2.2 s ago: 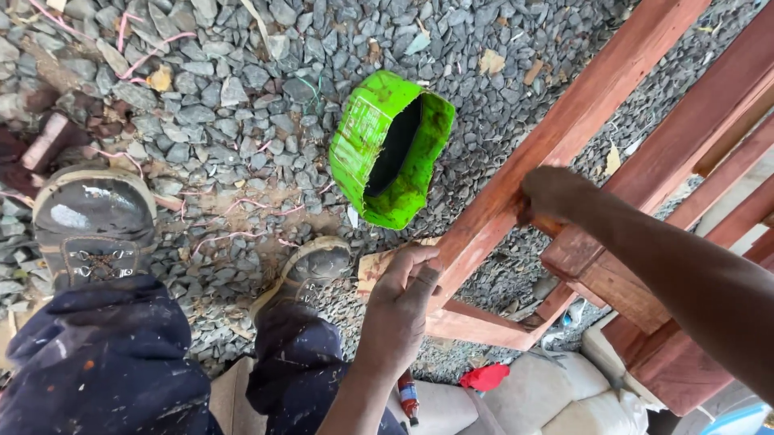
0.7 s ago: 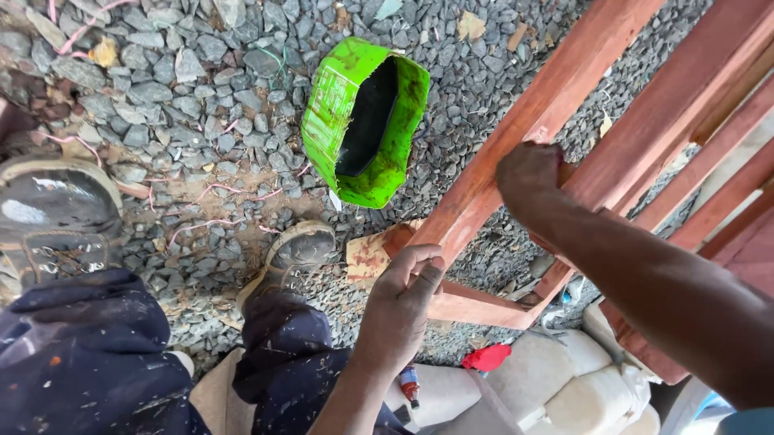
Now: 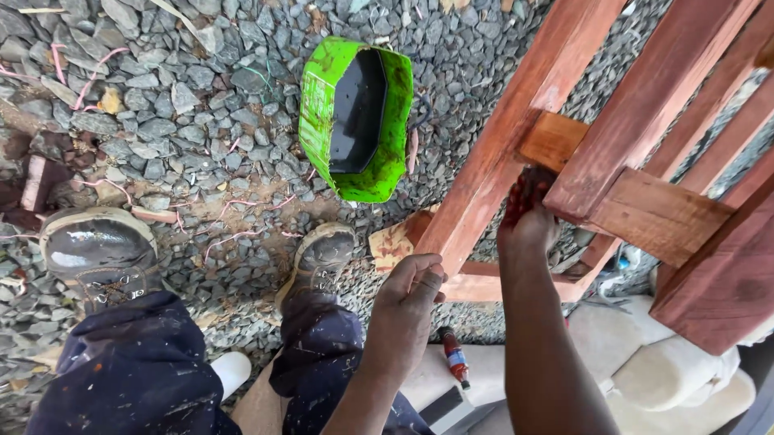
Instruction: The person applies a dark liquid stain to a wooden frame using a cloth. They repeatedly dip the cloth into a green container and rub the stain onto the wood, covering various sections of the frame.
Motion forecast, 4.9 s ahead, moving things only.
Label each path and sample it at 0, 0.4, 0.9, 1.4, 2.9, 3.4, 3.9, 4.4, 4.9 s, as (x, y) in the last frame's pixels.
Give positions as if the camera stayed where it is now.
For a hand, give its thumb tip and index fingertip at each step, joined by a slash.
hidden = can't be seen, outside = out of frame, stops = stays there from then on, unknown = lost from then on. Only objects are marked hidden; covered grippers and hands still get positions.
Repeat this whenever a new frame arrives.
dark stain-soaked cloth: (532, 185) (529, 197) (516, 181) (415, 143) (368, 95) (363, 106) (363, 151) (358, 116) (355, 125)
left hand: (436, 272)/(446, 265) (452, 271)/(459, 269) (455, 269)/(457, 265) (385, 239)/(392, 235) (358, 239)/(368, 231) (362, 236)/(374, 231) (363, 240)/(373, 231) (359, 243)/(369, 234) (349, 236)/(358, 228)
right hand: (531, 199)/(540, 186) (529, 191)/(540, 183) (523, 184)/(528, 170) (419, 164)/(422, 145) (369, 158)/(358, 102) (361, 160)/(345, 119) (367, 135)/(354, 128) (385, 143)/(386, 145) (365, 171)/(361, 168)

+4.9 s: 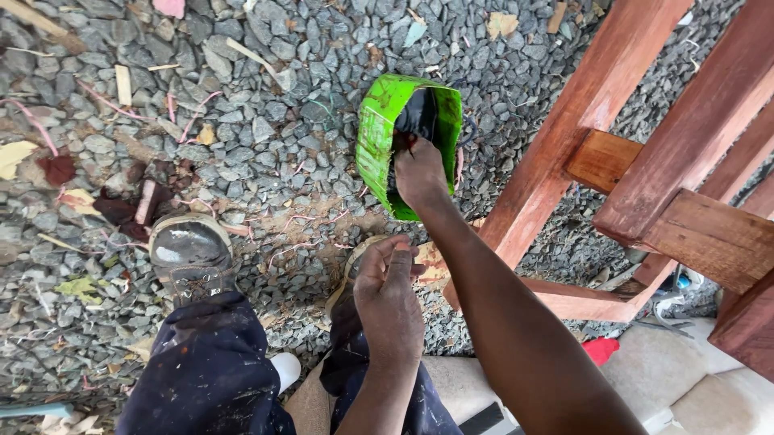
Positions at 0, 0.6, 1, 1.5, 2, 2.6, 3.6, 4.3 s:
dark stain-soaked cloth: (404, 141) (412, 140) (426, 139) (426, 154) (684, 216) (678, 208) hidden (723, 256)
left hand: (402, 248)/(411, 240) (394, 238)/(405, 231) (386, 233)/(398, 229) (392, 238)/(405, 230) (432, 252)/(442, 245) (430, 245)/(441, 238) (447, 245)/(461, 237) (450, 232)/(462, 222)
right hand: (412, 184)/(409, 181) (412, 177)/(431, 139) (443, 136)/(430, 120) (423, 170)/(420, 140) (668, 227)/(657, 219) (685, 236)/(674, 233) (723, 243)/(709, 240) (728, 252)/(722, 256)

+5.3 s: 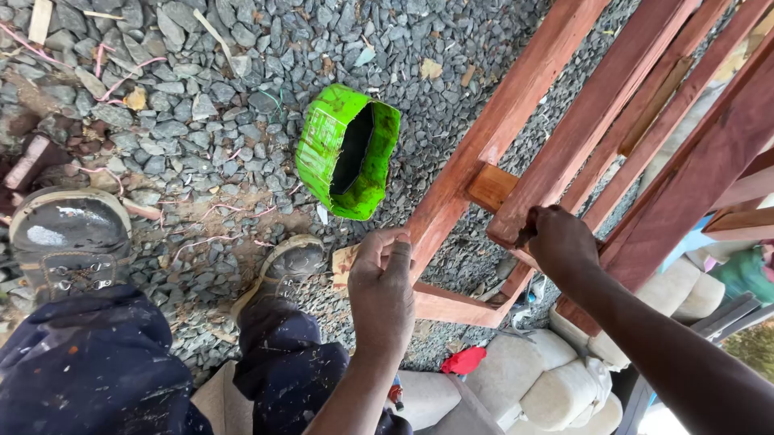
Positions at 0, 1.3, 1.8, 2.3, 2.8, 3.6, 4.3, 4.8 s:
dark stain-soaked cloth: (528, 230) (543, 227) (560, 209) (558, 207) (506, 202) (402, 191) (343, 132) (348, 162)
left hand: (401, 239)/(408, 233) (405, 255)/(412, 253) (397, 258)/(405, 258) (400, 256)/(408, 257) (405, 265)/(411, 266) (358, 238)/(366, 236) (351, 233)/(361, 231) (352, 236)/(361, 232)
right hand: (536, 242)/(539, 237) (541, 219)/(543, 237) (582, 209)/(579, 217) (574, 205)/(559, 217) (569, 240)/(572, 245) (392, 199)/(390, 178) (345, 177)/(333, 130) (362, 144)/(348, 140)

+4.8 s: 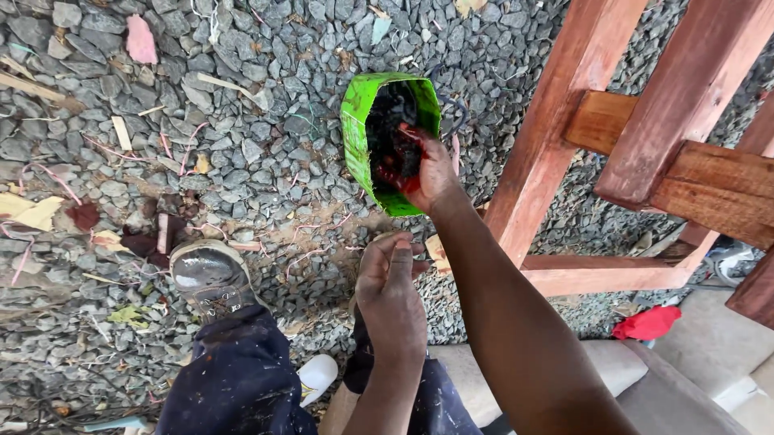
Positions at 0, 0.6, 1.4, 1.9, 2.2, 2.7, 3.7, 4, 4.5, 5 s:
dark stain-soaked cloth: (397, 153) (390, 141) (393, 138) (451, 122) (554, 133) (718, 149) (590, 223) (545, 351) (633, 377) (590, 300)
left hand: (401, 246)/(412, 238) (402, 220)/(410, 208) (382, 201)/(381, 185) (376, 171)/(376, 158) (518, 209)/(522, 211) (526, 224)/(532, 223) (494, 292)/(504, 288) (559, 327)/(547, 323) outside outside
right hand: (402, 130)/(394, 128) (393, 131)/(393, 147) (391, 170)/(396, 132) (459, 177)/(451, 140) outside (739, 130)/(732, 148) (597, 225)/(583, 232) (551, 341)/(533, 328) (645, 382)/(626, 347) (596, 307)/(593, 280)

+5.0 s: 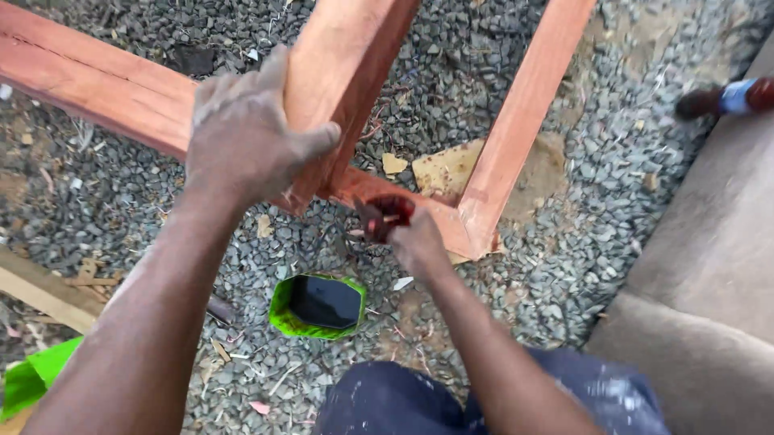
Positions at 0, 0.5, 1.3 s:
dark stain-soaked cloth: (379, 219) (348, 161) (337, 179)
left hand: (339, 132)/(281, 52) (338, 136)/(299, 53) (340, 138)/(294, 56)
right hand: (366, 230)/(369, 209) (344, 168)/(349, 149) (318, 175)/(330, 160)

